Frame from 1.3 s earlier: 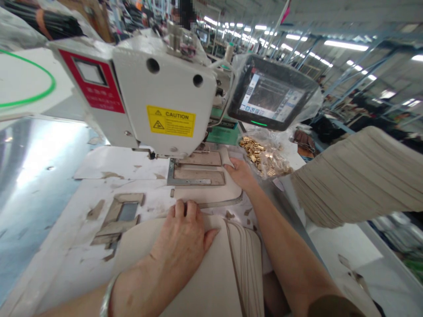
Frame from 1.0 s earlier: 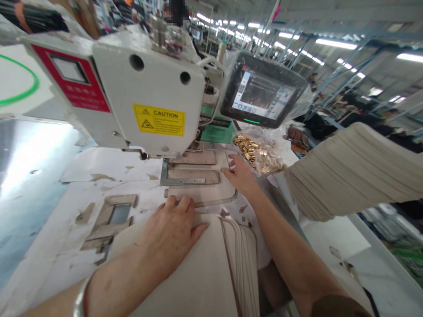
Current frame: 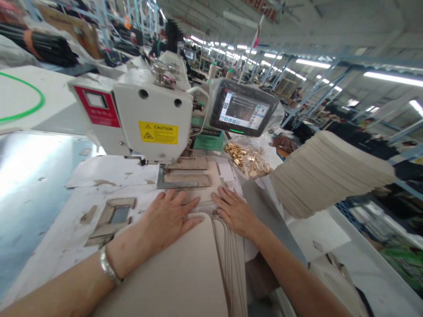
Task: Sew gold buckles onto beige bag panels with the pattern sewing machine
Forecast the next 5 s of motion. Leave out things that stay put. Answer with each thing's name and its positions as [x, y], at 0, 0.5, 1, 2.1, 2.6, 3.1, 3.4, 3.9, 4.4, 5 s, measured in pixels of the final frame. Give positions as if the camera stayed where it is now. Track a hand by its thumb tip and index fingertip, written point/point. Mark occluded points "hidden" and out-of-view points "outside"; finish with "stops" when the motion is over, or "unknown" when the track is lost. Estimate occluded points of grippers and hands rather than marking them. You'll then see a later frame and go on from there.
gold buckle: hidden hidden hidden hidden [236, 169] [209, 181] [203, 182] [201, 184] [206, 177] [202, 172]
narrow beige strap: hidden hidden hidden hidden hidden [96, 170] [194, 183] [200, 183] [196, 179] [193, 174]
left hand: [200, 217]/[199, 200] [197, 218]/[191, 208] [196, 215]/[186, 212] [130, 193]/[126, 202] unknown

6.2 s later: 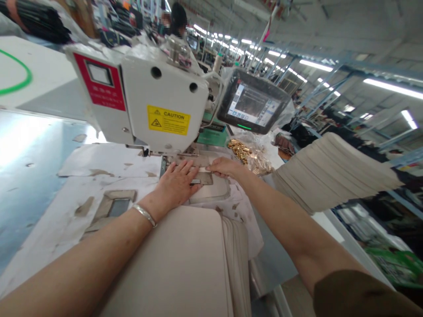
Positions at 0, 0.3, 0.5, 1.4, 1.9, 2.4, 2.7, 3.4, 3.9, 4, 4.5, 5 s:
gold buckle: [211, 168] [214, 162] [215, 168] [214, 170] [214, 169] [213, 170] [213, 169] [211, 170] [191, 168] [186, 168] [180, 163] [203, 165]
narrow beige strap: [200, 169] [202, 168] [203, 169] [202, 169] [201, 168] [201, 169] [197, 169] [194, 169] [173, 168] [168, 167] [162, 163] [184, 165]
left hand: [200, 184]/[199, 167] [201, 184]/[199, 167] [201, 184]/[199, 167] [201, 184]/[199, 167] [199, 184]/[202, 173] [207, 185]/[207, 173] [186, 185]/[183, 174] [182, 182]/[178, 176] [161, 175]/[151, 172] [152, 173]/[145, 173] [145, 169]/[139, 172] [164, 180]/[165, 179]
right hand: [205, 170]/[214, 171] [209, 165]/[214, 167] [209, 165]/[213, 165] [210, 168]/[215, 168] [209, 169]/[214, 171] [212, 170]/[213, 171] [212, 170]/[213, 171] [209, 171]/[210, 172] [190, 169]/[192, 170] [185, 170]/[188, 170] [178, 165]/[181, 167] [201, 166]/[203, 167]

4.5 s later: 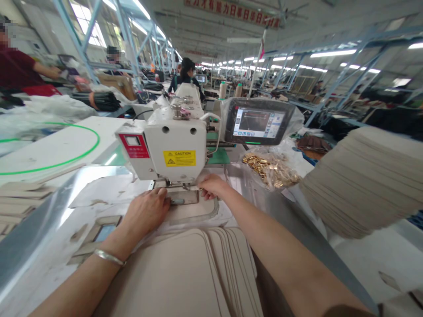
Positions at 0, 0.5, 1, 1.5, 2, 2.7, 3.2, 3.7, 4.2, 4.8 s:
beige bag panel: [188, 197] [188, 197] [188, 197] [219, 197] outside outside stops
beige bag panel: [164, 280] [164, 280] [164, 280] [184, 290] [208, 271] [248, 246] [215, 196] [214, 195] stops
gold buckle: [198, 186] [219, 185] [229, 185] [234, 185] hidden hidden hidden hidden hidden hidden
narrow beige strap: [182, 188] [202, 187] [210, 188] [212, 188] hidden hidden hidden hidden hidden hidden
left hand: [168, 197]/[165, 200] [184, 205]/[186, 204] [184, 238]/[187, 229] [182, 240]/[182, 237] [213, 224]/[202, 225] [222, 234]/[222, 222] [227, 248]/[220, 223] [226, 249]/[215, 223] [221, 245]/[209, 222] [217, 238]/[211, 228]
right hand: [196, 188]/[199, 189] [218, 186]/[219, 187] [228, 185]/[230, 186] [233, 184]/[235, 187] outside [263, 214]/[258, 212] [241, 188]/[238, 187] [236, 184]/[233, 183] [235, 185]/[233, 182] [249, 211]/[239, 207]

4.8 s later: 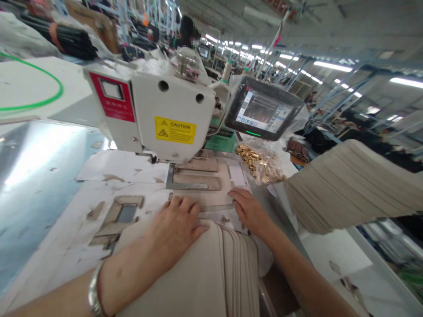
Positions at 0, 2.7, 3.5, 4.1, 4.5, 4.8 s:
gold buckle: hidden [231, 173] [228, 179] [211, 185] [207, 188] [210, 185]
right hand: [235, 201]/[226, 196] [228, 175]/[231, 173] [227, 177]/[226, 176] [214, 187]/[210, 184] [207, 199]/[201, 185] [210, 191]/[205, 185]

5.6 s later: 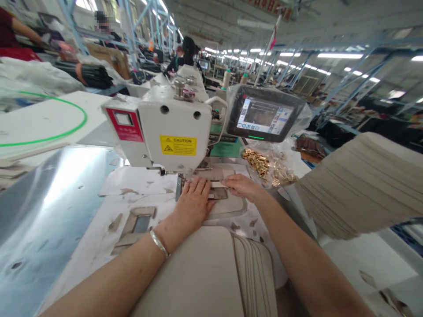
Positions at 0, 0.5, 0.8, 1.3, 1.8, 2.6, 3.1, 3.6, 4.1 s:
left hand: [213, 200]/[211, 183] [212, 200]/[204, 182] [211, 200]/[206, 183] [211, 200]/[206, 183] [211, 199]/[206, 184] [210, 199]/[206, 183] [209, 199]/[206, 183] [208, 199]/[207, 188] [198, 199]/[196, 193]
right hand: [219, 182]/[227, 187] [212, 182]/[218, 185] [215, 183]/[220, 184] [222, 182]/[226, 186] [222, 183]/[226, 187] [222, 180]/[228, 180] [223, 182]/[228, 182] [223, 183]/[227, 184] [226, 185]/[227, 186]

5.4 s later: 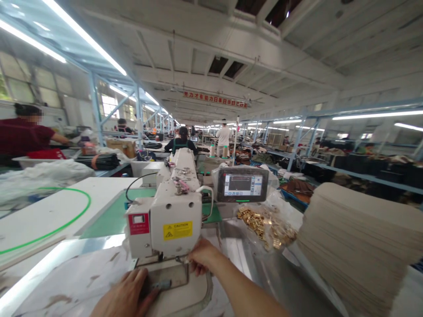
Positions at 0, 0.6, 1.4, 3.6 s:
beige bag panel: [177, 284] [177, 284] [177, 284] outside
gold buckle: [189, 260] [216, 253] [228, 256] outside
narrow beige strap: [168, 264] [195, 257] [207, 260] outside
right hand: [190, 265]/[188, 266] [215, 256]/[216, 255] [226, 255]/[228, 256] outside

